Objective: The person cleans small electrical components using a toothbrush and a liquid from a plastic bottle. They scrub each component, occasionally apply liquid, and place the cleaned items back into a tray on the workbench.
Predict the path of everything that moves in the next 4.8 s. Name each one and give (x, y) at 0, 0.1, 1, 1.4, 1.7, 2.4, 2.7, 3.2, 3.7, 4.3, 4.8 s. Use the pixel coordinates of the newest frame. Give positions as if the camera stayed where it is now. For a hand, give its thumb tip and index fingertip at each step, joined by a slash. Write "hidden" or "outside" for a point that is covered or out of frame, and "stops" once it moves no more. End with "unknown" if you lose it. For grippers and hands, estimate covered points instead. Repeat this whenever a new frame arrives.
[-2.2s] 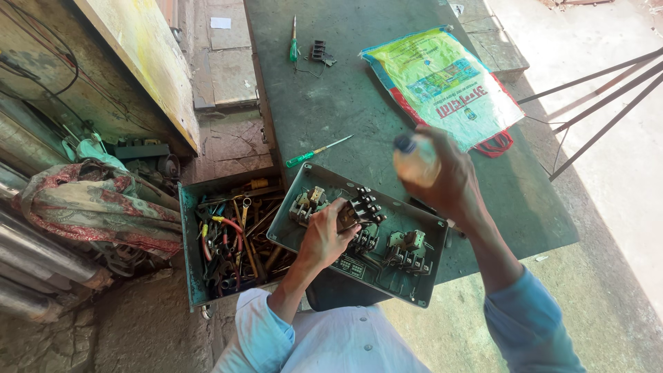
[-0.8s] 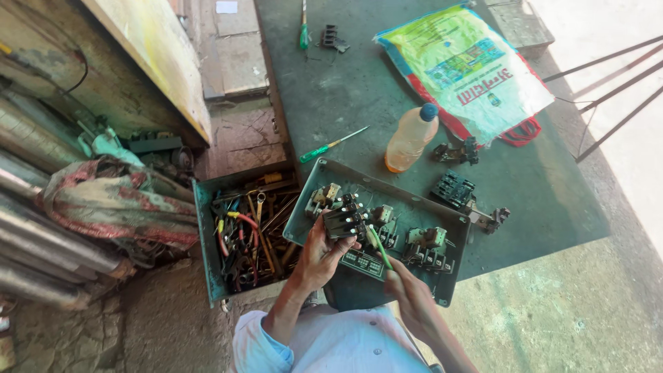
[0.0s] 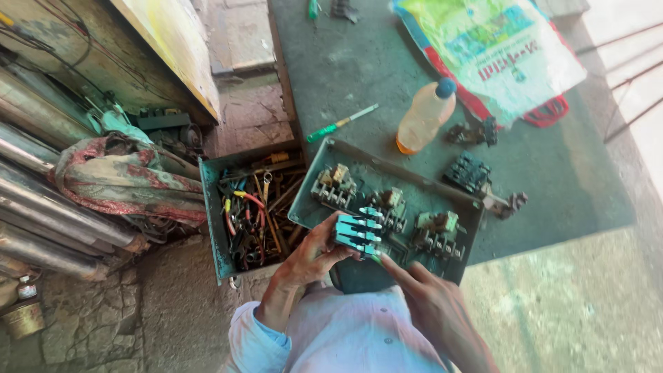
green toothbrush: (381, 260) (373, 257) (404, 246) (420, 215) (404, 223) (398, 247) (399, 226) (403, 214) (406, 232) (418, 226) (415, 216)
black four-pole contact block with metal base: (357, 232) (357, 232) (388, 230) (376, 208) (380, 226) (364, 212) (366, 212) (378, 224) (365, 222) (376, 205) (382, 208)
left hand: (355, 249)/(358, 224) (358, 251)/(360, 228) (394, 252)/(388, 233) (379, 224)/(367, 201) (378, 236)/(369, 216) (365, 222)/(353, 207) (367, 226)/(355, 206) (372, 233)/(361, 216) (368, 231)/(358, 209) (378, 220)/(370, 200) (380, 223)/(368, 202)
right hand: (400, 284)/(380, 251) (400, 287)/(380, 253) (427, 277)/(408, 249) (449, 263)/(435, 224) (431, 270)/(416, 226) (425, 270)/(406, 231) (425, 262)/(409, 218) (426, 265)/(416, 227) (426, 258)/(417, 222) (438, 259)/(429, 221) (431, 266)/(422, 223)

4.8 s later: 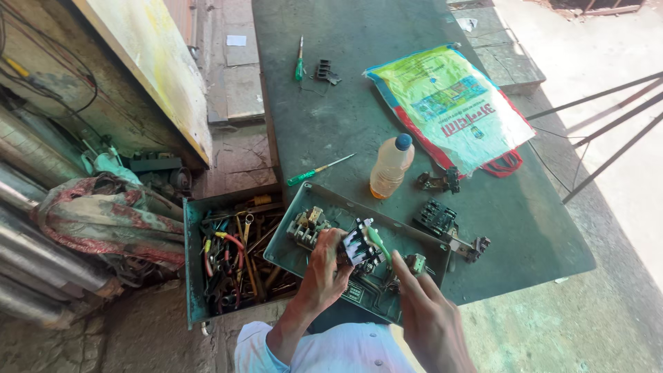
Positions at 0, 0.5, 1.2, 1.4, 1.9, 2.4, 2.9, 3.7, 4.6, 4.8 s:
green toothbrush: (387, 253) (388, 266) (389, 260) (387, 240) (388, 239) (381, 247) (400, 252) (373, 243) (412, 252) (383, 252)
black four-pole contact block with metal base: (358, 245) (352, 238) (349, 230) (350, 237) (360, 234) (354, 254) (357, 255) (360, 248) (356, 248) (363, 242)
left hand: (356, 258)/(346, 238) (351, 250)/(343, 234) (349, 242)/(341, 224) (348, 249)/(340, 229) (355, 254)/(351, 222) (365, 280)/(364, 241) (366, 266)/(373, 251) (369, 258)/(377, 245) (364, 260)/(372, 241) (370, 255)/(376, 234)
right hand: (401, 302)/(392, 259) (406, 298)/(397, 255) (402, 292)/(396, 247) (402, 287)/(399, 247) (402, 274)/(396, 240) (408, 280)/(395, 246) (418, 275)/(393, 245) (417, 274)/(398, 247) (422, 273)/(407, 246) (419, 279)/(400, 255)

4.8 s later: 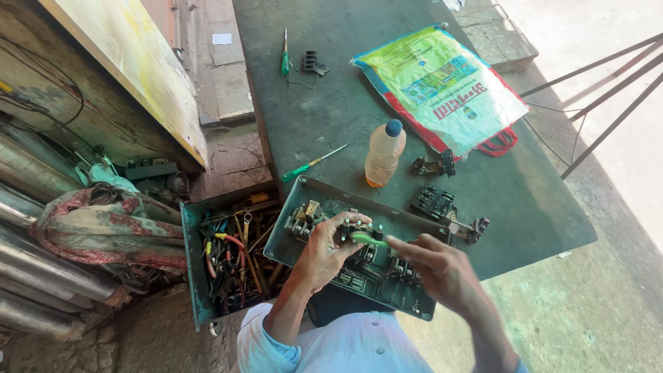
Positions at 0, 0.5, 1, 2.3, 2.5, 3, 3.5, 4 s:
green toothbrush: (378, 241) (409, 243) (382, 232) (396, 242) (393, 249) (415, 250) (402, 243) (401, 256)
left hand: (365, 246)/(370, 225) (363, 237)/(372, 225) (353, 227)/(361, 217) (365, 243)/(356, 207) (366, 248)/(360, 209) (366, 251)/(362, 211) (373, 253)/(372, 231) (362, 257)/(369, 233)
right hand: (417, 265)/(395, 243) (427, 263)/(406, 238) (429, 264)/(402, 238) (426, 267)/(408, 245) (425, 269)/(408, 249) (435, 264)/(419, 241) (433, 266)/(418, 244) (436, 272)/(414, 253)

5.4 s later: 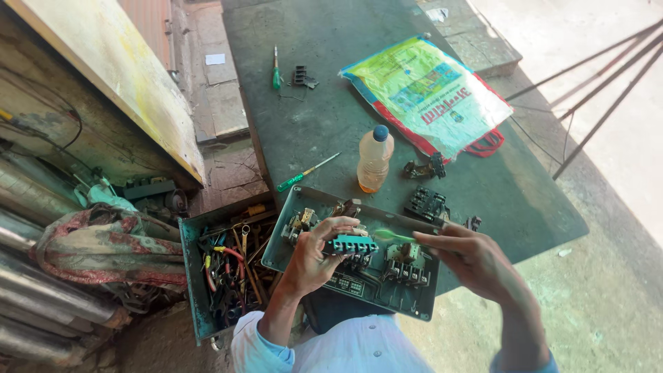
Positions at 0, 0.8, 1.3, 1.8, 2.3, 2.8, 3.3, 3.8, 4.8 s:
green toothbrush: (404, 238) (406, 232) (383, 237) (383, 242) (376, 247) (383, 240) (384, 244) (376, 242) (392, 223)
black four-pole contact block with metal base: (351, 238) (352, 234) (354, 223) (347, 245) (353, 250) (334, 221) (335, 233) (342, 233) (344, 219)
left hand: (358, 252)/(359, 220) (353, 235)/(353, 221) (345, 234)/(349, 210) (357, 261)/(350, 227) (358, 263)/(355, 224) (352, 245)/(338, 188) (352, 262)/(343, 193) (351, 263)/(354, 198) (350, 246)/(354, 196)
right hand: (426, 253)/(407, 234) (419, 251)/(404, 229) (416, 258)/(401, 236) (401, 257)/(388, 238) (395, 264)/(382, 244) (405, 258)/(393, 236) (404, 258)/(388, 240) (393, 255)/(377, 239) (369, 243)/(369, 239)

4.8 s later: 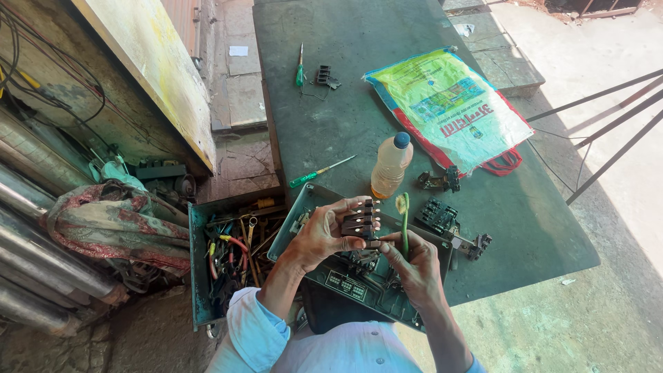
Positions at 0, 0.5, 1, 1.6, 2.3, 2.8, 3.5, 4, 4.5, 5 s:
green toothbrush: (405, 230) (407, 230) (385, 266) (360, 258) (355, 255) (355, 242) (353, 235) (362, 246) (358, 243) (365, 256)
black four-pole contact block with metal base: (359, 221) (361, 226) (363, 233) (346, 222) (350, 228) (355, 227) (355, 220) (360, 223) (361, 224) (352, 223)
left hand: (364, 248)/(370, 199) (353, 242)/(359, 229) (339, 238)/(346, 223) (321, 227)/(328, 218) (319, 225)/(320, 220) (324, 227)/(327, 224) (325, 223)/(327, 218) (335, 228)/(345, 214) (340, 235)/(338, 222) (328, 225)/(325, 218)
right hand: (381, 247)/(380, 244) (379, 242)/(378, 240) (401, 290)/(391, 259) (382, 288)/(366, 246) (381, 288)/(357, 240) (382, 289)/(367, 248) (384, 289)/(366, 243) (383, 285)/(372, 246) (387, 293)/(372, 250) (383, 287)/(370, 247)

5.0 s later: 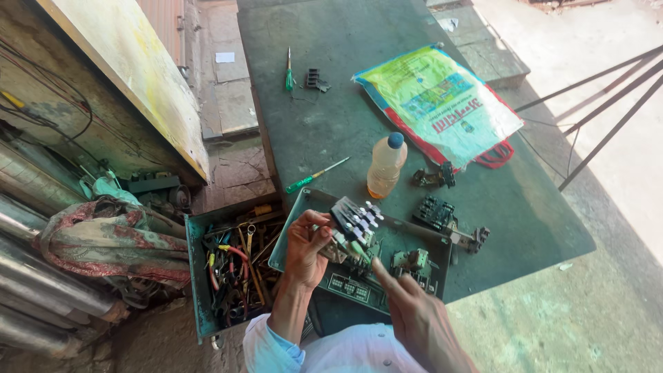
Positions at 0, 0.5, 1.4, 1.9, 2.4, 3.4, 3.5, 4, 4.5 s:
green toothbrush: (367, 258) (356, 242) (386, 249) (370, 226) (373, 230) (397, 233) (371, 235) (364, 225) (365, 224)
black four-pole contact block with metal base: (352, 225) (355, 223) (344, 216) (361, 222) (355, 225) (332, 221) (342, 222) (341, 218) (351, 222)
left hand: (328, 229)/(324, 221) (330, 230)/(328, 221) (325, 223)/(334, 213) (343, 228)/(346, 219) (345, 226)/(347, 215) (335, 228)/(322, 210) (338, 229)/(325, 212) (324, 224)/(332, 218) (331, 225)/(341, 220)
right hand: (386, 288)/(371, 248) (387, 289)/(372, 251) (412, 291)/(394, 255) (408, 258)/(383, 226) (411, 256)/(382, 222) (417, 255)/(395, 228) (412, 259)/(382, 231) (407, 257)/(381, 229) (398, 258)/(374, 226)

